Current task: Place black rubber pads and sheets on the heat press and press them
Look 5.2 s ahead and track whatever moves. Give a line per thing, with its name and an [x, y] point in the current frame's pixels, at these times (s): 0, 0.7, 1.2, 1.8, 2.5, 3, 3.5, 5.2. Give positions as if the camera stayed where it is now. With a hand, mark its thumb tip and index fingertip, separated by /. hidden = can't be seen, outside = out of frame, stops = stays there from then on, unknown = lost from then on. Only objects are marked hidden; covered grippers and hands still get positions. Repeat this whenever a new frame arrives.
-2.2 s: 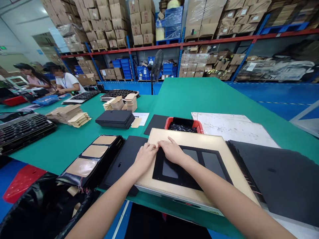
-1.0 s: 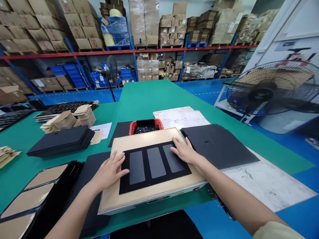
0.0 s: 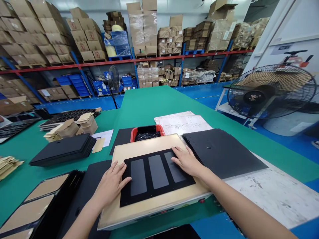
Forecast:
black sheet with bonded three-window frame: [157, 174] [158, 174] [160, 174] [159, 173] [160, 180] [158, 178] [157, 182] [158, 175]
left hand: [130, 177]/[127, 166] [126, 173]/[127, 167] [120, 169]/[122, 170] [119, 168]/[122, 170] [142, 212]/[140, 189] [124, 216]/[142, 188] [126, 167]/[119, 151] [151, 190]/[142, 171]
right hand: [171, 157]/[171, 148] [173, 155]/[173, 147] [183, 159]/[181, 148] [184, 176]/[179, 162] [184, 184]/[177, 171] [190, 190]/[180, 164] [179, 149]/[180, 145] unknown

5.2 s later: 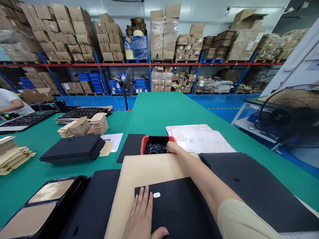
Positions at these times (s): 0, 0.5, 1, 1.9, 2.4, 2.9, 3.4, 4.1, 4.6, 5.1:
black sheet with bonded three-window frame: [175, 209] [183, 215] [177, 224] stops
small black oval rubber pad: hidden hidden [148, 170] [151, 167] stops
left hand: [163, 225]/[153, 193] [154, 211]/[149, 188] [144, 175]/[145, 170] [148, 174]/[153, 174] [153, 172]/[157, 167] [150, 174]/[152, 176] [148, 173]/[153, 174] [142, 180]/[153, 175] [144, 188]/[155, 183] [146, 194]/[154, 186]

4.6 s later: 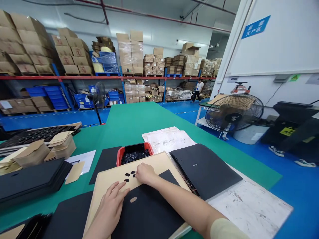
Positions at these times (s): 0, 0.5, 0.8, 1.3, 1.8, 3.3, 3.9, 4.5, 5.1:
black sheet with bonded three-window frame: [150, 209] [150, 209] [146, 221] [145, 222] [150, 218] [153, 224] stops
small black oval rubber pad: [134, 176] [132, 178] [126, 203] [125, 205] [132, 199] [132, 208] [134, 203] stops
left hand: [120, 198]/[131, 190] [121, 203]/[129, 192] [127, 201]/[129, 200] [127, 202]/[130, 210] [121, 218]/[132, 204] [120, 228]/[132, 208] outside/[133, 208] [118, 221]/[137, 204] [122, 231]/[135, 205]
right hand: [138, 174]/[138, 173] [137, 178]/[136, 178] [135, 197]/[133, 199] [130, 199]/[134, 202] [141, 193]/[142, 197] [137, 204]/[139, 208] [143, 191]/[143, 199] [146, 189]/[145, 193] [145, 208]/[136, 204]

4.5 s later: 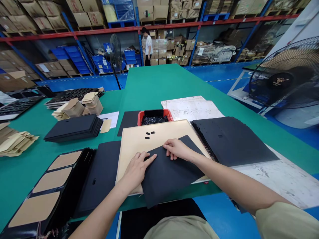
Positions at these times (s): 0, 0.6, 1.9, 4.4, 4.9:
black sheet with bonded three-window frame: [170, 171] [172, 170] [168, 161] [241, 143] [241, 143]
left hand: [141, 163]/[156, 155] [144, 169]/[154, 156] [155, 173]/[153, 153] unknown
right hand: [164, 146]/[164, 149] [164, 159]/[155, 155] [193, 172]/[195, 155] [168, 195]/[167, 191] unknown

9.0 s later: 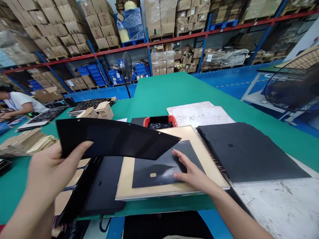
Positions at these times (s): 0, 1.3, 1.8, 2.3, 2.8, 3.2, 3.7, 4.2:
right hand: [174, 170]/[172, 151] [195, 166]/[213, 172] [196, 168]/[211, 172] [202, 164]/[206, 169] [202, 165]/[205, 168] [203, 166]/[206, 171] stops

